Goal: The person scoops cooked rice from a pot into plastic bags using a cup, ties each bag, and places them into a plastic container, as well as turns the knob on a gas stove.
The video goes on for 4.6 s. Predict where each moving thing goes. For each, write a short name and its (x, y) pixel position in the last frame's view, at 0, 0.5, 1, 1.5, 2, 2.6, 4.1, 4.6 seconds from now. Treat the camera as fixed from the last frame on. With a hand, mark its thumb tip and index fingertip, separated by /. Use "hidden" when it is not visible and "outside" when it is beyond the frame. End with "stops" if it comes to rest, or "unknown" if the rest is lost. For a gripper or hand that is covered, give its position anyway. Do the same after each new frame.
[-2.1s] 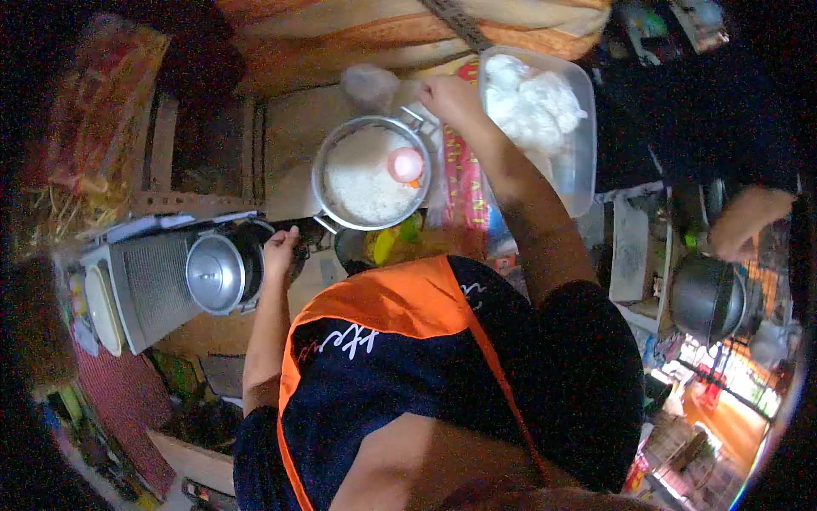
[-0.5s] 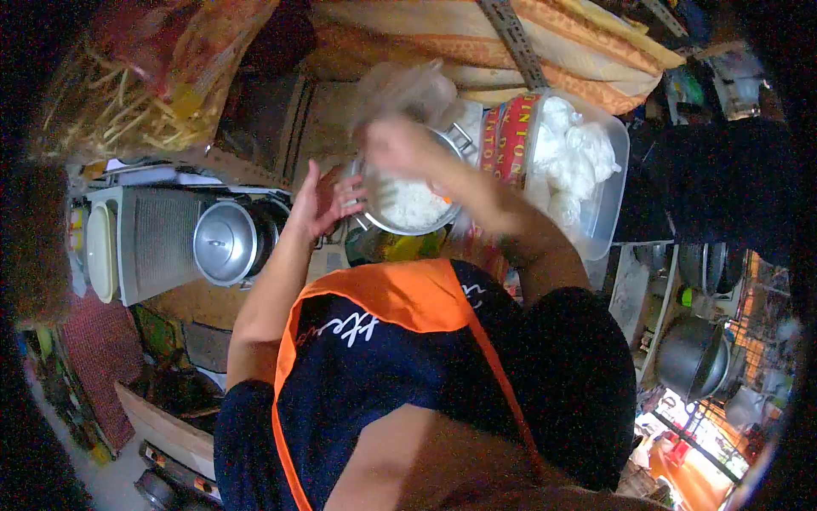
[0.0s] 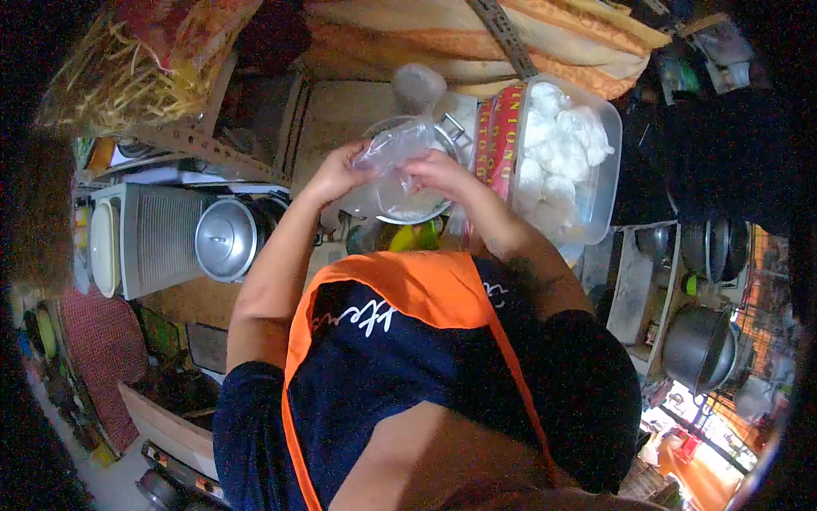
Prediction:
orange measuring cup: (438, 172) (438, 172) (438, 172) (430, 159) (415, 145) (402, 146) (368, 181) (377, 185)
clear plastic bag: (388, 160) (378, 199) (360, 208) (294, 210) (358, 223) (357, 217) (344, 209) (339, 203)
left hand: (376, 175)/(374, 152) (362, 205)/(353, 189) (328, 203)/(330, 204) (289, 214)/(282, 208) (354, 212)/(345, 204) (356, 214)/(344, 203) (352, 212)/(339, 208) (348, 207)/(338, 191)
right hand: (406, 161)/(400, 156) (371, 195)/(372, 191) (386, 178)/(385, 174) (437, 174)/(439, 175) (412, 151)/(424, 158) (404, 173)/(405, 173) (382, 187)/(385, 188) (388, 196)/(390, 199)

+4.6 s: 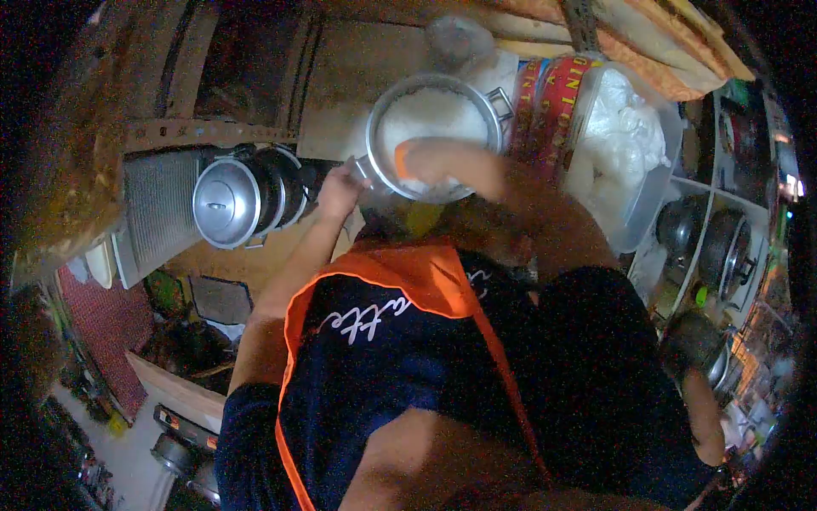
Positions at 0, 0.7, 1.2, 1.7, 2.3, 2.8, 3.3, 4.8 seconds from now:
orange measuring cup: (405, 160) (471, 132) (471, 144) (469, 138) (441, 127) (436, 136) (431, 160) (468, 135)
clear plastic bag: (356, 176) (359, 179) (365, 188) (368, 196) (369, 196) (361, 194) (358, 194) (455, 120)
left hand: (368, 182)/(356, 161) (370, 185)/(354, 162) (377, 197)/(361, 173) (390, 205)/(373, 187) (393, 207)/(375, 187) (390, 210)/(369, 190) (390, 207)/(370, 191) (465, 119)/(473, 119)
right hand: (417, 173)/(419, 175) (468, 158)/(470, 158) (464, 168)/(466, 167) (462, 154)/(466, 145) (437, 147)/(436, 138) (448, 158)/(447, 157) (443, 178)/(446, 176) (497, 139)/(486, 145)

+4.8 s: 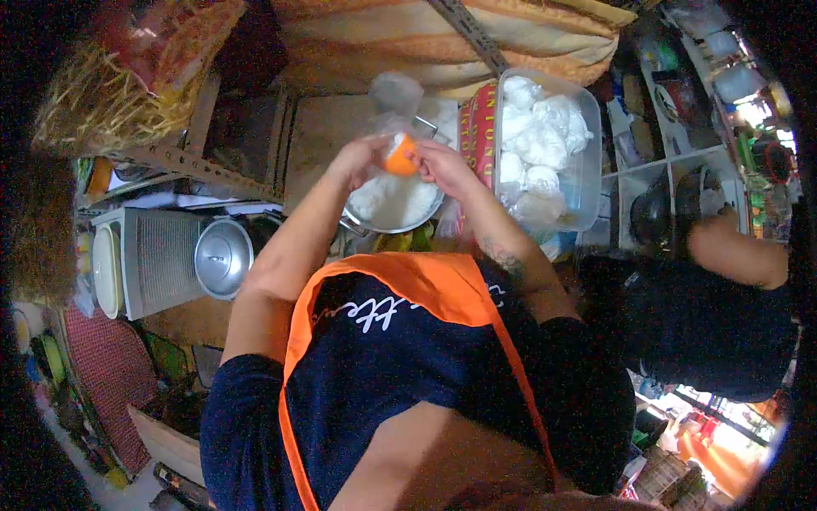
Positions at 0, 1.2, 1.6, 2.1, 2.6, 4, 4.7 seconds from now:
orange measuring cup: (401, 156) (395, 190) stops
clear plastic bag: (383, 141) (369, 160) (362, 149) (433, 181) (457, 178) (491, 150) (494, 190)
left hand: (388, 137)/(398, 139) (358, 131)/(367, 130) (393, 189)/(392, 154) (440, 153)/(440, 143) (445, 172)/(447, 167) (492, 123)/(495, 116) (508, 152)/(521, 137)
right hand: (418, 149)/(411, 156) (383, 177)/(389, 159) (381, 155)/(379, 146) (405, 125)/(406, 110) (488, 198)/(487, 196) (539, 126)/(538, 107) (533, 155)/(556, 111)

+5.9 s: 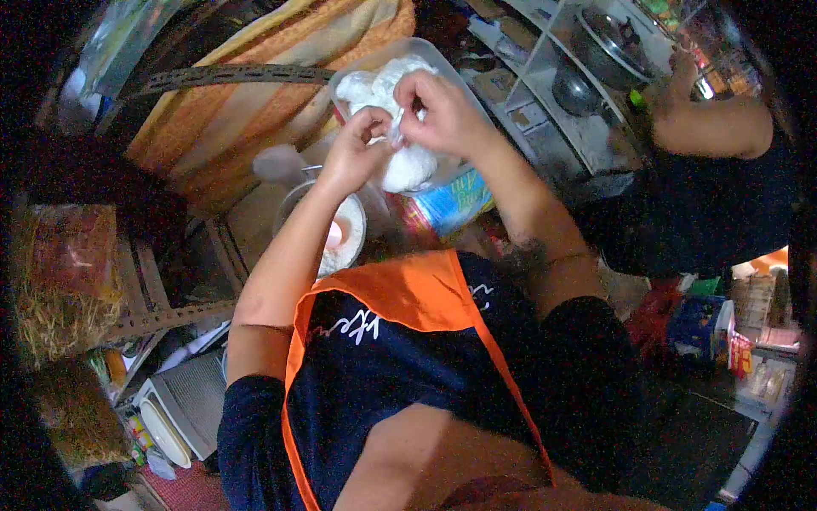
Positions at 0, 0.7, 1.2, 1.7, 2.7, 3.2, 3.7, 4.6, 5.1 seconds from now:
clear plastic bag: (406, 161) (444, 115) (424, 107) (424, 107) hidden hidden hidden hidden hidden
clear plastic bag: hidden hidden hidden (273, 160) (267, 157) (277, 214) (292, 267) (283, 293) (257, 319)
left hand: (401, 143)/(397, 125) (285, 181)/(283, 176) (267, 156)/(263, 158) (256, 147)/(258, 148) (284, 174)/(275, 165) (252, 196)/(262, 188) (260, 264)/(243, 262) (266, 313)/(268, 311) (272, 315)/(263, 313)
right hand: (407, 114)/(409, 101) (449, 106)/(448, 96) (448, 171)/(446, 159) (422, 178)/(420, 167) (251, 135)/(253, 130) (307, 248)/(300, 244) (300, 259)/(300, 261) (289, 245)/(286, 249) (343, 228)/(345, 225)

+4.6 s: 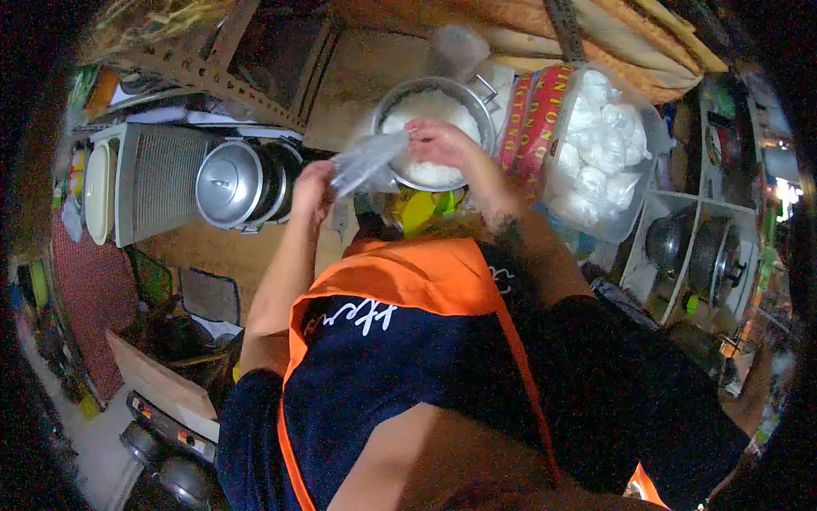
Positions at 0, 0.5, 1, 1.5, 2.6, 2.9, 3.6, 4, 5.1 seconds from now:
orange measuring cup: hidden (446, 164) (432, 164) (445, 104) (461, 141) (452, 106) (463, 146) (429, 158) (451, 136)
clear plastic bag: (366, 164) (308, 159) (368, 169) (369, 172) (367, 167) (368, 170) (368, 170) (367, 172) (343, 194)
left hand: (329, 165)/(330, 164) (329, 171)/(319, 158) (385, 175)/(375, 163) (382, 178)/(367, 167) (385, 180)/(367, 168) (387, 182)/(371, 170) (389, 184)/(373, 173) (391, 185)/(373, 172) (385, 195)/(372, 185)
right hand: (418, 129)/(411, 129) (459, 157)/(461, 155) (444, 167)/(447, 160) (446, 118)/(452, 118) (458, 165)/(462, 165) (439, 110)/(442, 103) (453, 156)/(456, 154) (421, 155)/(426, 161) (447, 158)/(456, 153)

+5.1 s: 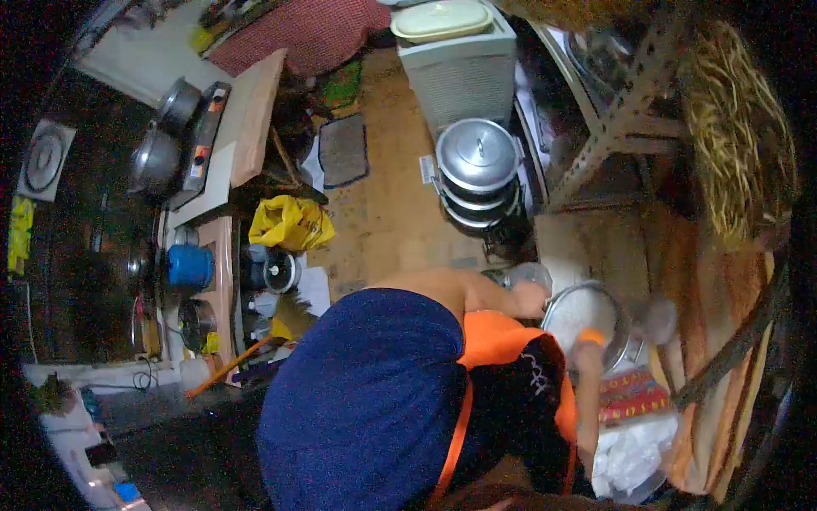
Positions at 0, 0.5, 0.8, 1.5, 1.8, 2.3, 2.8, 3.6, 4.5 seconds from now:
orange measuring cup: (590, 340) (596, 345) (575, 338) (579, 344) (601, 353) (628, 379) (625, 371) (613, 371) (606, 387)
clear plastic bag: (527, 278) (563, 293) (555, 288) (544, 285) (596, 285) (633, 352) (621, 333) (626, 326) (629, 357)
left hand: (539, 315)/(541, 300) (555, 318)/(558, 302) (546, 312)/(548, 296) (544, 288)/(549, 274) (613, 278)/(609, 276) (641, 355)/(634, 363) (636, 326)/(635, 338) (652, 304)/(650, 311) (656, 346)/(657, 339)
right hand: (574, 346)/(579, 351) (581, 351)/(581, 353) (563, 344)/(560, 343) (577, 347)/(574, 354) (605, 365)/(601, 361) (635, 375)/(629, 373) (640, 353)/(637, 356) (624, 353)/(619, 347) (640, 371)/(639, 373)

